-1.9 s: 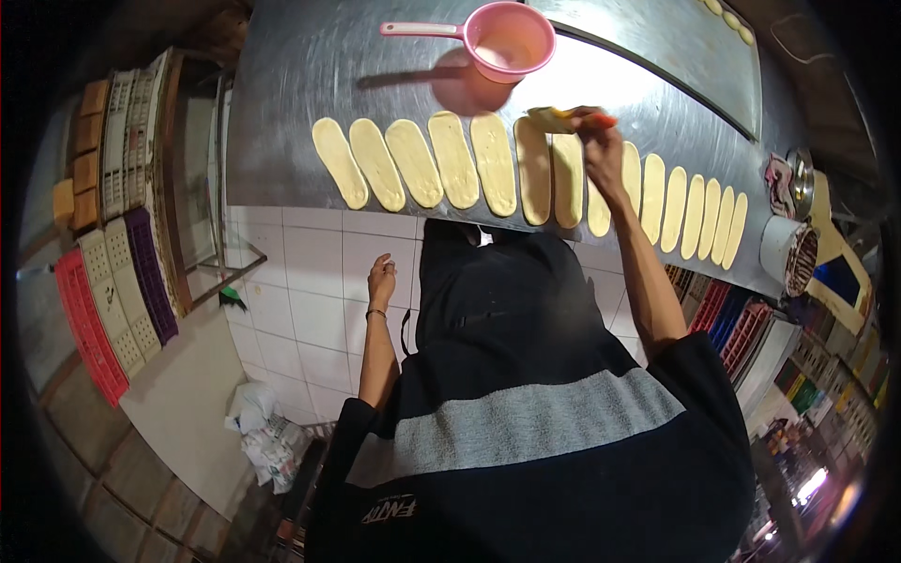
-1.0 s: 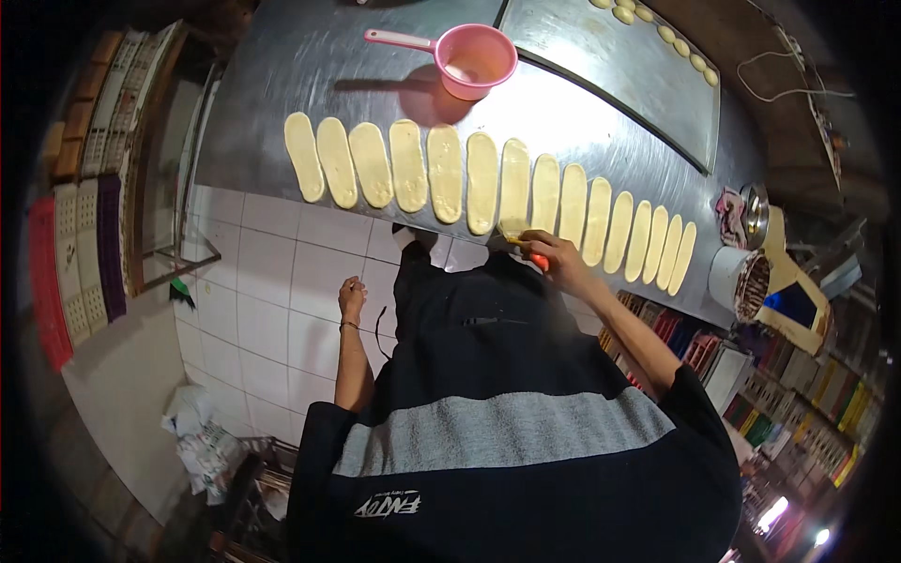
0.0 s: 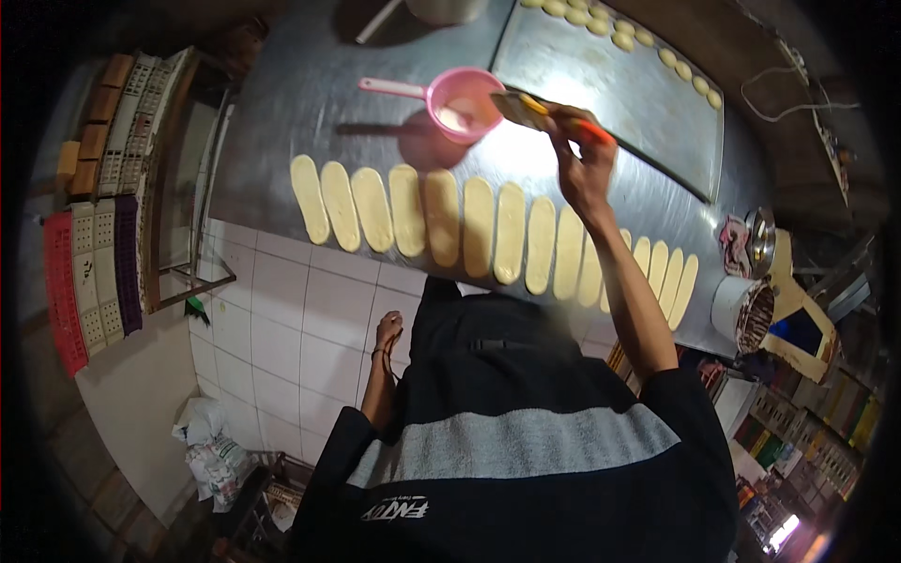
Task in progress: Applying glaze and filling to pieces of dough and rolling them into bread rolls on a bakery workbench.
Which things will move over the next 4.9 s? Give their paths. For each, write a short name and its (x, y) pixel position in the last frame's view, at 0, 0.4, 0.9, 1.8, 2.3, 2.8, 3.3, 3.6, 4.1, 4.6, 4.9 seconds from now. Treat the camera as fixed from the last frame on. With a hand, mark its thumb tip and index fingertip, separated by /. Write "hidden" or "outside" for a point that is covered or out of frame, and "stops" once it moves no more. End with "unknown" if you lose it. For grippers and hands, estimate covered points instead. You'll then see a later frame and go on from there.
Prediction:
pastry brush with orange handle: (542, 115) (495, 105) (617, 208) (622, 270) (619, 320) (613, 310) (604, 168) (473, 111) (607, 147) (653, 270) (667, 271)
left hand: (395, 316)/(397, 310) (364, 290)/(367, 286) (378, 283)/(383, 286) (450, 342)/(451, 341) (445, 337)/(444, 327) (452, 340)/(453, 337) (429, 324)/(427, 315) (419, 354)/(420, 348) (391, 308)/(390, 304) (476, 334)/(475, 332) (471, 356)/(475, 359)
right hand: (548, 122)/(550, 117) (495, 109)/(494, 102) (635, 208)/(635, 207) (626, 265)/(626, 262) (617, 327)/(617, 318) (616, 318)/(612, 305) (607, 177)/(608, 168) (477, 109)/(473, 102) (634, 147)/(624, 144) (663, 265)/(662, 262) (674, 265)/(672, 263)

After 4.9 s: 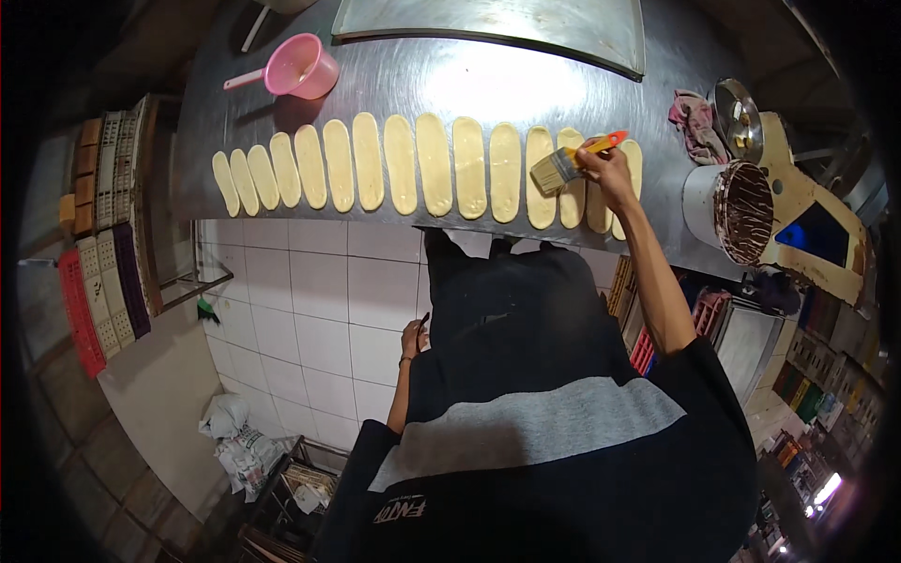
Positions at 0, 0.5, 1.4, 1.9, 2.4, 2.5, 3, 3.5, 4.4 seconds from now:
pastry brush with orange handle: (574, 160) (554, 239) (626, 152) (607, 177) (279, 92) (278, 94) (455, 35) (655, 189) (638, 178)
left hand: (420, 312)/(427, 315) (409, 292)/(410, 284) (426, 293)/(427, 289) (389, 287)/(390, 279) (358, 284)/(361, 278) (352, 290)/(354, 284) (365, 266)/(368, 260) (418, 294)/(423, 296) (387, 285)/(388, 278)
right hand: (580, 149)/(580, 148) (567, 245)/(555, 238) (624, 148)/(624, 147) (604, 172)/(604, 165) (303, 88)/(298, 86) (300, 88)/(297, 87) (471, 27)/(464, 27) (663, 184)/(662, 182) (651, 183)/(654, 175)

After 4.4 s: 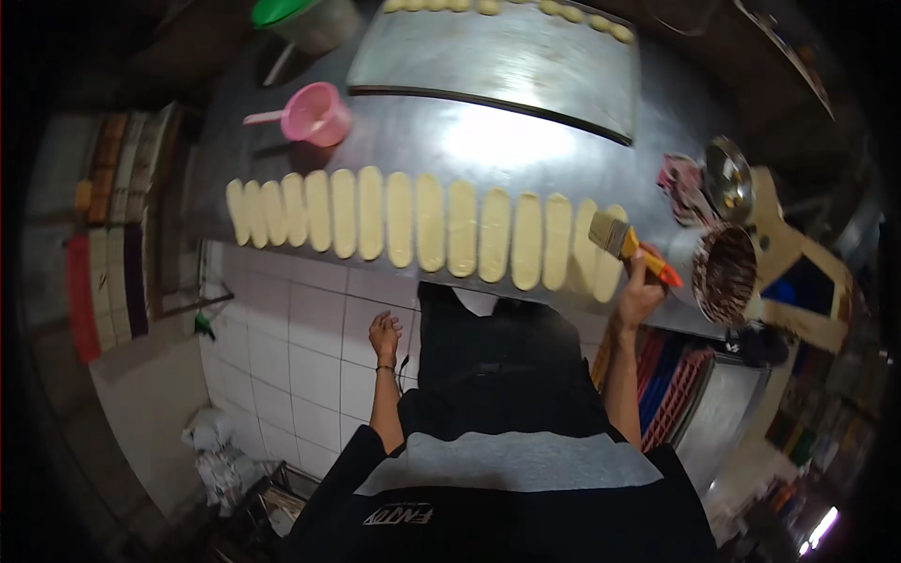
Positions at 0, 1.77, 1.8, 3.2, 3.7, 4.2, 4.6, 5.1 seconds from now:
pastry brush with orange handle: (629, 245) (264, 109) (260, 108) hidden (372, 7) stops
pink plastic scoop: (314, 114) (261, 121) (257, 119) (364, 13) stops
green bucket lid: (282, 8) (319, 21) (317, 29) outside (621, 166) (678, 110) (672, 96) (672, 96)
translucent bucket of brown filling: (322, 24) (317, 56) (316, 63) (332, 80) stops
left hand: (389, 320)/(390, 312) (257, 167)/(255, 165) (252, 166)/(250, 165) (271, 183)/(282, 178) (358, 159)/(371, 153) (385, 200)/(396, 190) (286, 154)/(296, 148) (277, 95)/(285, 92)
right hand: (639, 251)/(643, 243) (355, 37)/(370, 38) (356, 46)/(369, 47) (358, 10)/(371, 1) (633, 218)/(638, 212) (667, 127)/(667, 130) (518, 113)/(515, 103) (306, 97)/(311, 81)

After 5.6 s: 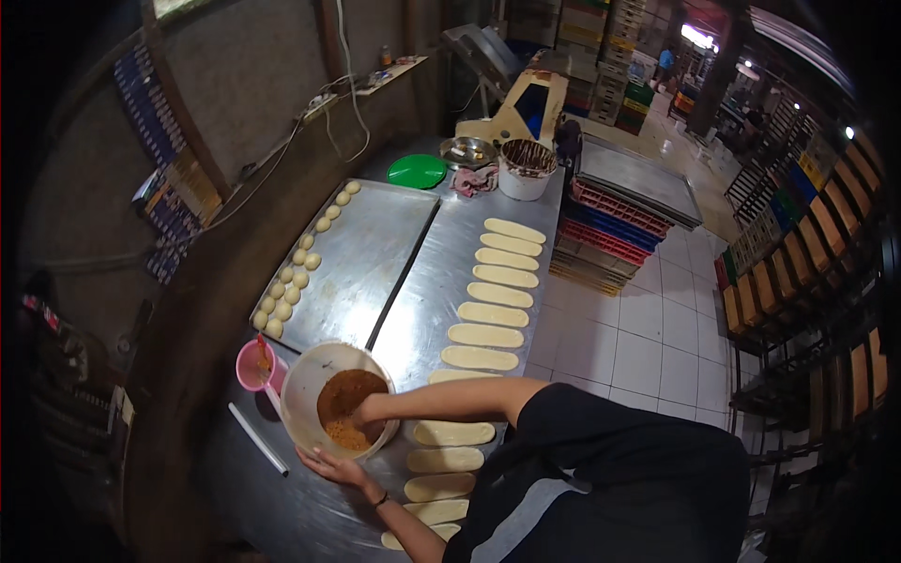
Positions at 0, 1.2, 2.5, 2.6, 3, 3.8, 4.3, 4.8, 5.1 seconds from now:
translucent bucket of brown filling: (338, 403) (355, 405) (295, 526) (287, 527) (295, 540) (303, 539) (312, 552) (316, 550) (292, 546)
left hand: (310, 449)/(297, 444) (334, 455)/(318, 453) outside outside outside outside outside outside outside
right hand: (366, 433)/(373, 428) (380, 449)/(378, 448) (305, 557)/(308, 556) (282, 551)/(279, 551) (357, 531)/(350, 535) (467, 531)/(442, 529) outside/(308, 556) (343, 562)/(339, 556) (293, 555)/(288, 554)

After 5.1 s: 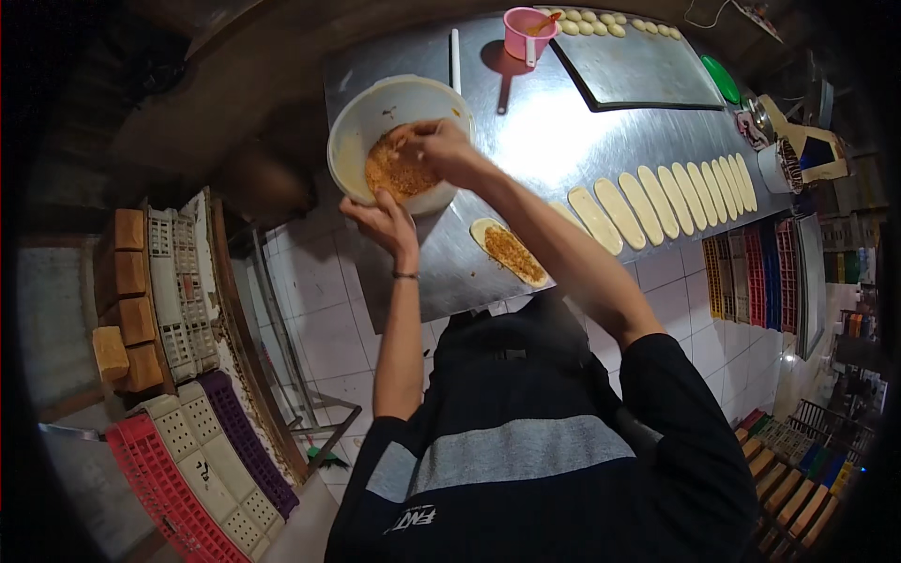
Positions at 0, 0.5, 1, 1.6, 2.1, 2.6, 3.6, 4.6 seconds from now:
translucent bucket of brown filling: (400, 145) (406, 136) (408, 140) (422, 155) (440, 160) (410, 133) stops
left hand: (376, 188)/(351, 195) (369, 178)/(351, 181) (371, 178)/(353, 184) (407, 217)/(377, 210) (424, 220)/(387, 210) (376, 177)/(360, 168) (369, 176)/(359, 168) (385, 186)/(361, 172)
right hand: (401, 145)/(392, 144) (555, 234)/(544, 233) (561, 280)/(550, 256) (434, 173)/(412, 151) (414, 200)/(411, 192) (489, 86)/(467, 89) (585, 260)/(572, 234) (541, 153)/(524, 123)

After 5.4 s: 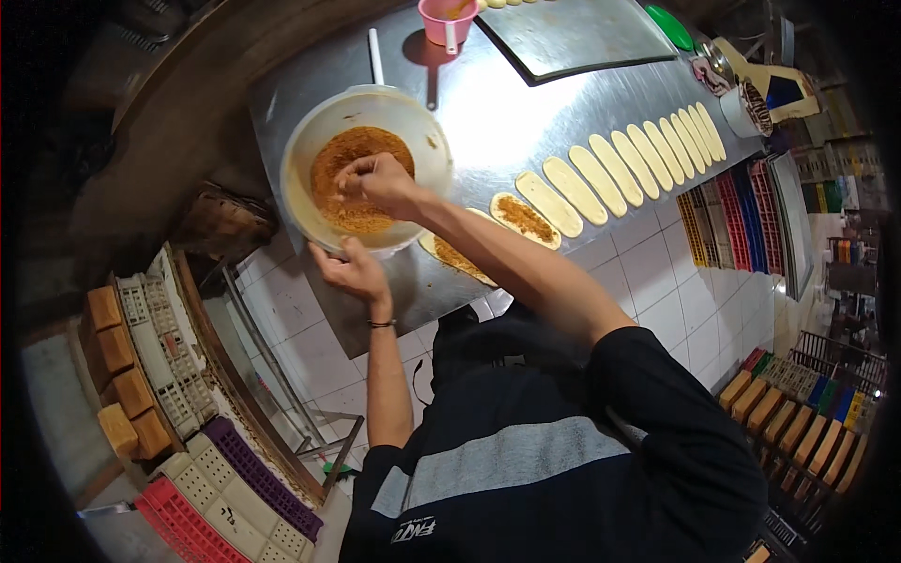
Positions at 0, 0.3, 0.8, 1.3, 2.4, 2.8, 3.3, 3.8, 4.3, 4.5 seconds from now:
translucent bucket of brown filling: (366, 172) (342, 167) (340, 171) (343, 169) (415, 137) (377, 145) (370, 150) (372, 147) (368, 140) (379, 147)
left hand: (345, 238)/(315, 228) (303, 225)/(294, 213) (299, 229)/(290, 218) (308, 228)/(301, 215) (386, 194)/(357, 174) (341, 201)/(334, 189) (329, 205)/(319, 193) (334, 205)/(324, 192) (334, 198)/(326, 186) (348, 208)/(337, 201)
right hand: (339, 180)/(334, 184) (479, 117)/(456, 125) (542, 203)/(530, 193) (586, 244)/(568, 223) (393, 155)/(385, 154) (563, 119)/(540, 121) (565, 189)/(552, 175) (602, 241)/(591, 214) (561, 228)/(555, 199) (539, 150)/(528, 119)

